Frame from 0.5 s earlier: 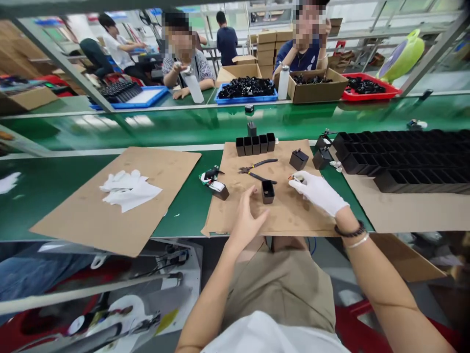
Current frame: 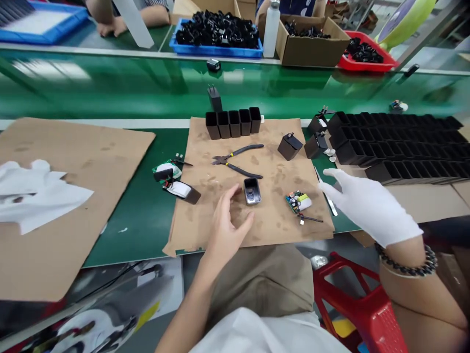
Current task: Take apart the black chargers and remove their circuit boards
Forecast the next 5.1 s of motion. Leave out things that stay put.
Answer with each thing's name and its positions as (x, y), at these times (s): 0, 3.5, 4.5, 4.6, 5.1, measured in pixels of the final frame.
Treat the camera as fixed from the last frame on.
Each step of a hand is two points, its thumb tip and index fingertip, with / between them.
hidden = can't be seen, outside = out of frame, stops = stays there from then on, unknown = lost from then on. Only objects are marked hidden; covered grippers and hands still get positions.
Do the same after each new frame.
black charger casing: (252, 191) (280, 209) (291, 206) stops
circuit board with black plug cap: (300, 203) (298, 209) (299, 197) (298, 198) (294, 195)
left hand: (249, 210)/(238, 186) (292, 216)/(292, 191) (289, 212)/(290, 192) stops
right hand: (313, 189)/(318, 179) (289, 227)/(287, 198) (304, 204)/(304, 193) (302, 204)/(302, 197) (294, 205)/(294, 200)

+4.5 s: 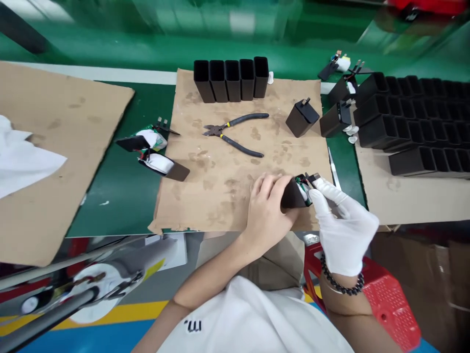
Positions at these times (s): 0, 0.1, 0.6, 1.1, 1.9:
black charger casing: (293, 194) (292, 195) (292, 195) (302, 191) (266, 187)
circuit board with black plug cap: (305, 185) (304, 186) (300, 183) (328, 196) hidden
left hand: (290, 200)/(295, 178) (287, 201)/(293, 180) (290, 203)/(292, 182) (247, 195)/(236, 166) (258, 193)/(268, 176)
right hand: (310, 194)/(313, 181) (308, 194)/(308, 186) (298, 194)/(298, 189) (288, 204)/(291, 189) (271, 199)/(270, 184)

